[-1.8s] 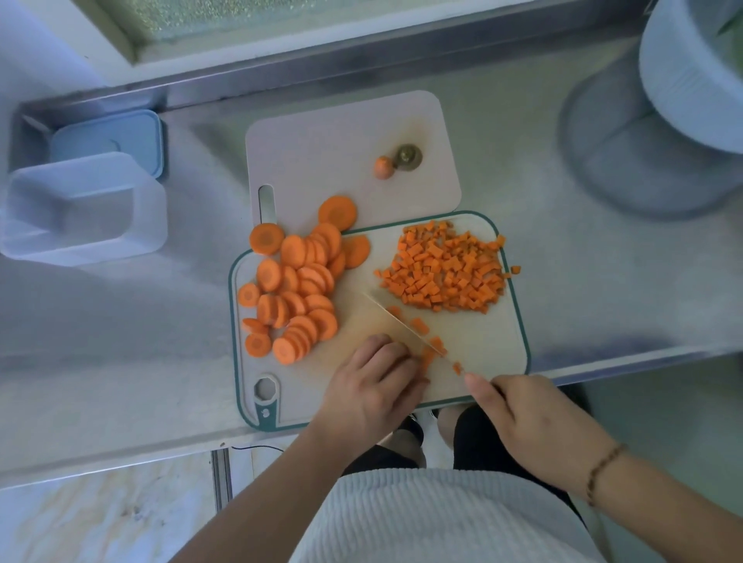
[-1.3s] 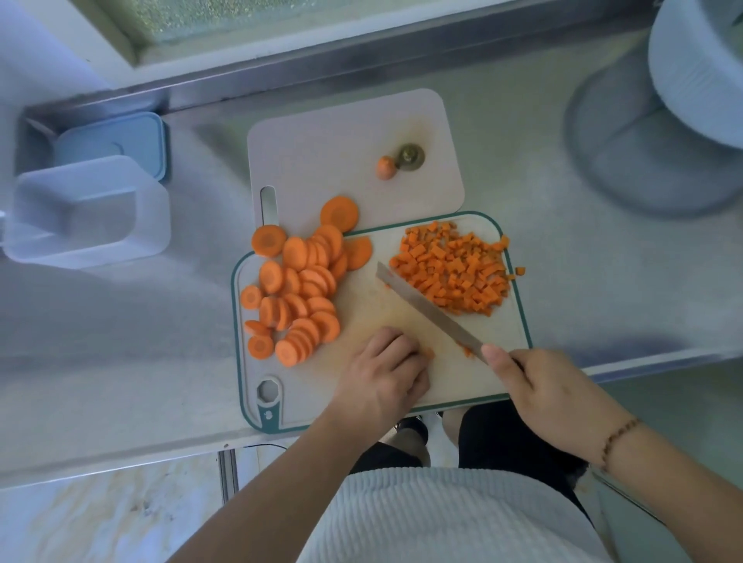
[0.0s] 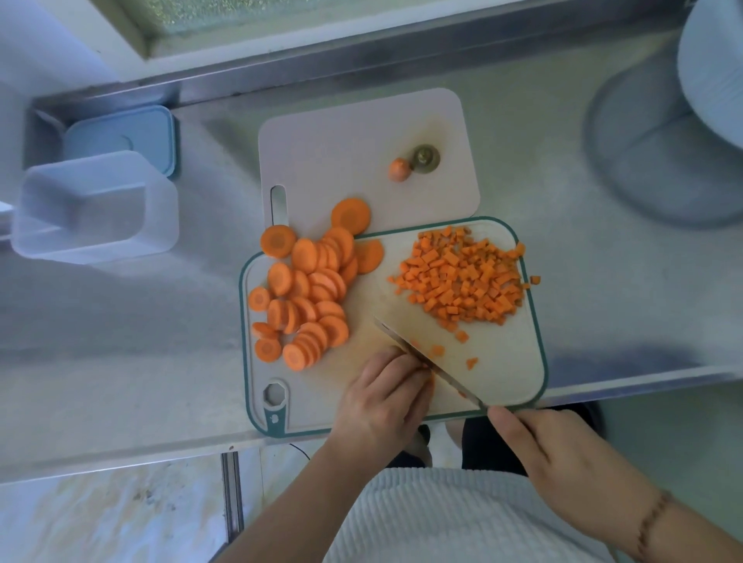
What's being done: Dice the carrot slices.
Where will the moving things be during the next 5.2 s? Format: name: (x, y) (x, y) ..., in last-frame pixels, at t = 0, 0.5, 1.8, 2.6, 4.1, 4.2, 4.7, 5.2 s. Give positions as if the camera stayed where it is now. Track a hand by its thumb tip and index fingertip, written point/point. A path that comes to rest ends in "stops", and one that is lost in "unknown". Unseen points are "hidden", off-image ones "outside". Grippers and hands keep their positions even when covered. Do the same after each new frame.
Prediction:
kitchen cleaver with black handle: (455, 384) (451, 370) (436, 375) (437, 389) (476, 328) (476, 329) (503, 309) (526, 311)
bunch of carrot strips: (423, 369) (420, 370) (410, 367) (402, 373) hidden hidden hidden hidden
left hand: (424, 374)/(421, 368) (412, 373)/(411, 371) (404, 378)/(405, 375) (392, 383)/(393, 382) (337, 369)/(351, 366) (337, 361)/(355, 356) (453, 304)/(420, 327) (485, 271)/(461, 284)
right hand: (496, 407)/(526, 460) (492, 390)/(521, 448) (472, 397)/(516, 447) (479, 415)/(522, 464) (514, 335)/(560, 357) (517, 332)/(562, 353) (544, 345)/(537, 316) (583, 358)/(537, 311)

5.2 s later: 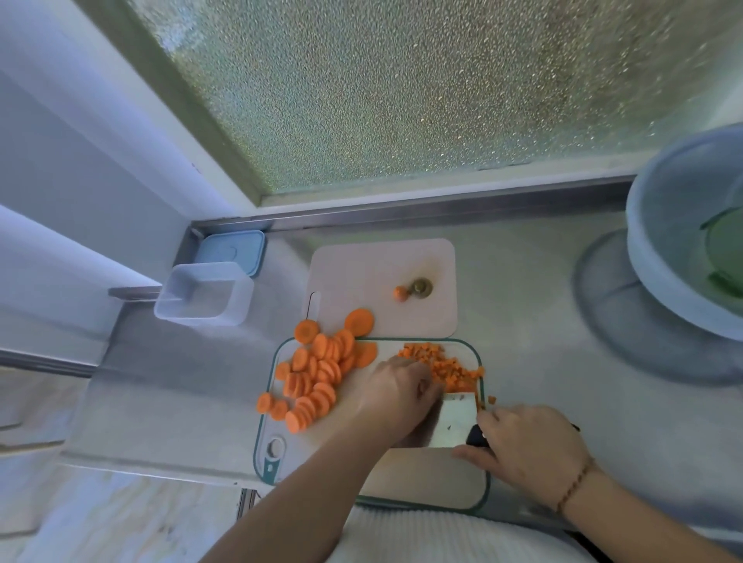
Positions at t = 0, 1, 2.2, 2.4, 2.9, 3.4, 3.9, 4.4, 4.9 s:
kitchen cleaver with black handle: (450, 423) (424, 437) (401, 463) (389, 458) (383, 462) (385, 472) (385, 490) (382, 489) (383, 497)
round carrot slice: (359, 322) (355, 394) (383, 455) (382, 453) (381, 451) (378, 449) (369, 445) stops
left hand: (441, 384)/(421, 390) (350, 399)/(352, 403) (381, 460)/(385, 448) (379, 458)/(379, 450) (378, 457)/(380, 448) (373, 459)/(376, 452) (370, 457)/(371, 455) (361, 460)/(364, 460) (362, 461)/(362, 462)
right hand: (465, 466)/(475, 426) (453, 469)/(472, 498) (417, 482)/(449, 539) (403, 479)/(438, 533) (396, 485)/(428, 538) (397, 497)/(428, 550) (397, 518)/outside (396, 514)/outside (397, 523)/outside

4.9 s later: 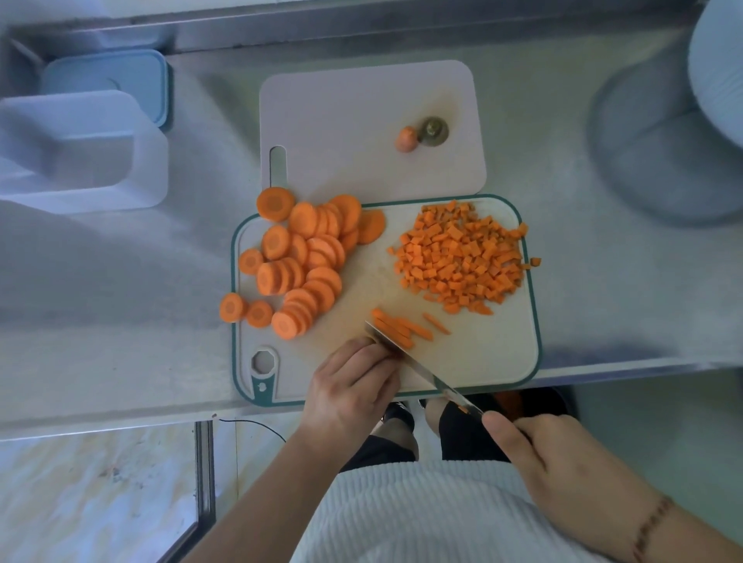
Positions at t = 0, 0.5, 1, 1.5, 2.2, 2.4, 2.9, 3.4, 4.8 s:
kitchen cleaver with black handle: (447, 389) (440, 362) (486, 378) (569, 415) (469, 357) (451, 344) (460, 360) (446, 345) (454, 370)
round carrot slice: (396, 332) (401, 338) (408, 325) (412, 341) (415, 338) (414, 338) (417, 330) (407, 322) (405, 336)
left hand: (391, 356)/(390, 357) (386, 358)/(389, 357) (373, 274)/(384, 256) (416, 323)/(421, 318) (415, 347)/(403, 325) (419, 346)/(405, 326) (412, 339)/(415, 333) (412, 341)/(413, 336) (401, 340)/(400, 340)
right hand: (491, 415)/(544, 471) (483, 386)/(527, 439) (517, 414)/(580, 440) (685, 519)/(633, 458) (507, 390)/(505, 423) (487, 372)/(503, 416) (522, 400)/(521, 441) (497, 367)/(507, 417) (510, 407)/(530, 447)

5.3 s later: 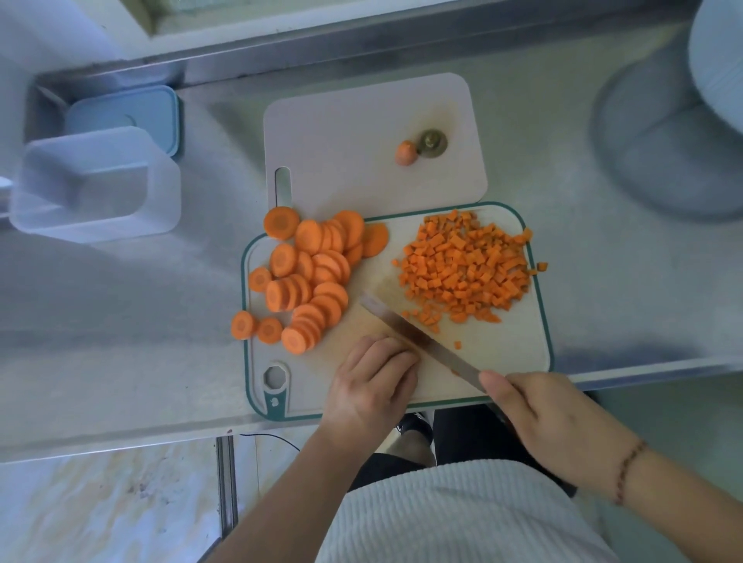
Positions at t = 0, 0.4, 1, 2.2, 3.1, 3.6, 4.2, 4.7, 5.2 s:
kitchen cleaver with black handle: (446, 356) (454, 377) (457, 354) (445, 388) (434, 390) (477, 330) (535, 304) (522, 313) (519, 320)
round carrot slice: (410, 349) (409, 351) (407, 357) (396, 360) hidden hidden hidden hidden hidden
left hand: (408, 355)/(406, 353) (403, 358)/(403, 357) (403, 360)/(402, 357) (393, 363)/(394, 366) (322, 375)/(330, 366) (321, 335)/(323, 319) (479, 260)/(453, 281) (381, 246)/(364, 201) (382, 246)/(370, 213)
right hand: (488, 369)/(524, 422) (505, 405)/(543, 454) (496, 378)/(537, 427) (493, 409)/(540, 453) (477, 400)/(534, 427) (543, 357)/(562, 357) (624, 345)/(543, 302) (621, 346)/(537, 304) (633, 356)/(542, 311)

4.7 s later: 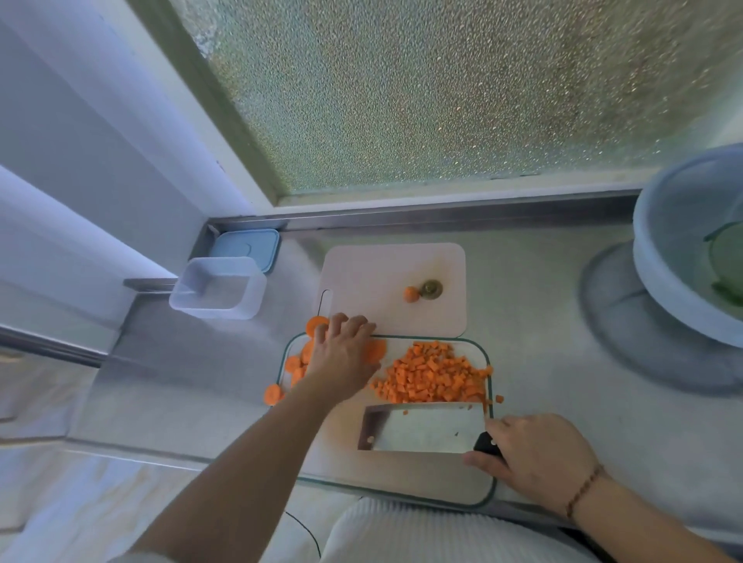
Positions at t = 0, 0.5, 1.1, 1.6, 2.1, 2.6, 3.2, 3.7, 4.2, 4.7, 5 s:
kitchen cleaver with black handle: (447, 430) (446, 435) (436, 441) (422, 437) (412, 462) (404, 440) (412, 461) (397, 448) (398, 467) (407, 482) (400, 468)
round carrot slice: hidden hidden hidden hidden (313, 346) (377, 458) (392, 450) (390, 443) (386, 448) stops
left hand: (377, 357)/(373, 323) (379, 357)/(377, 331) (355, 356)/(355, 356) (377, 352)/(383, 326) (325, 350)/(320, 339) (375, 451)/(373, 444) (405, 465)/(401, 458) (401, 470)/(400, 459) (398, 467)/(397, 463) (390, 473)/(392, 471) (390, 477)/(389, 476)
right hand: (486, 465)/(477, 428) (490, 474)/(483, 435) (472, 474)/(475, 437) (442, 459)/(457, 424) (445, 498)/(474, 488) (424, 455)/(473, 486) (435, 475)/(481, 514) (419, 466)/(460, 507) (415, 480)/(455, 516) (428, 493)/(465, 539) (421, 478)/(467, 522)

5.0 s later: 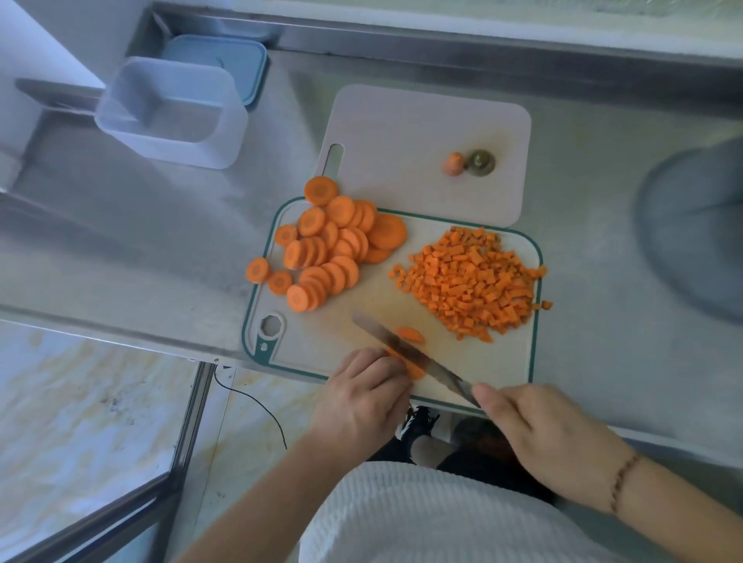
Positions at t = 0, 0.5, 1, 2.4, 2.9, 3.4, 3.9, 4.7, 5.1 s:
kitchen cleaver with black handle: (439, 373) (488, 374) (459, 355) (450, 388) (444, 395) (418, 393) (460, 339) (503, 332) (453, 349)
round carrot slice: (409, 353) (415, 359) (412, 337) (410, 343) (400, 348) (405, 350) hidden hidden hidden
round carrot slice: (388, 231) (388, 231) (388, 231) (388, 231) (388, 231) (388, 231) (388, 231) (401, 233) (389, 345)
left hand: (408, 379)/(406, 378) (414, 361)/(415, 357) (417, 342)/(415, 343) (399, 357)/(402, 355) (394, 360)/(394, 360) (345, 354)/(349, 353) (363, 306)/(366, 300) (400, 230)/(390, 221) (385, 342)/(382, 328)
right hand: (477, 388)/(519, 438) (542, 403)/(575, 450) (500, 383)/(521, 432) (494, 413)/(504, 460) (486, 419)/(504, 469) (461, 410)/(495, 464) (497, 352)/(526, 401) (555, 359)/(551, 423) (499, 365)/(520, 419)

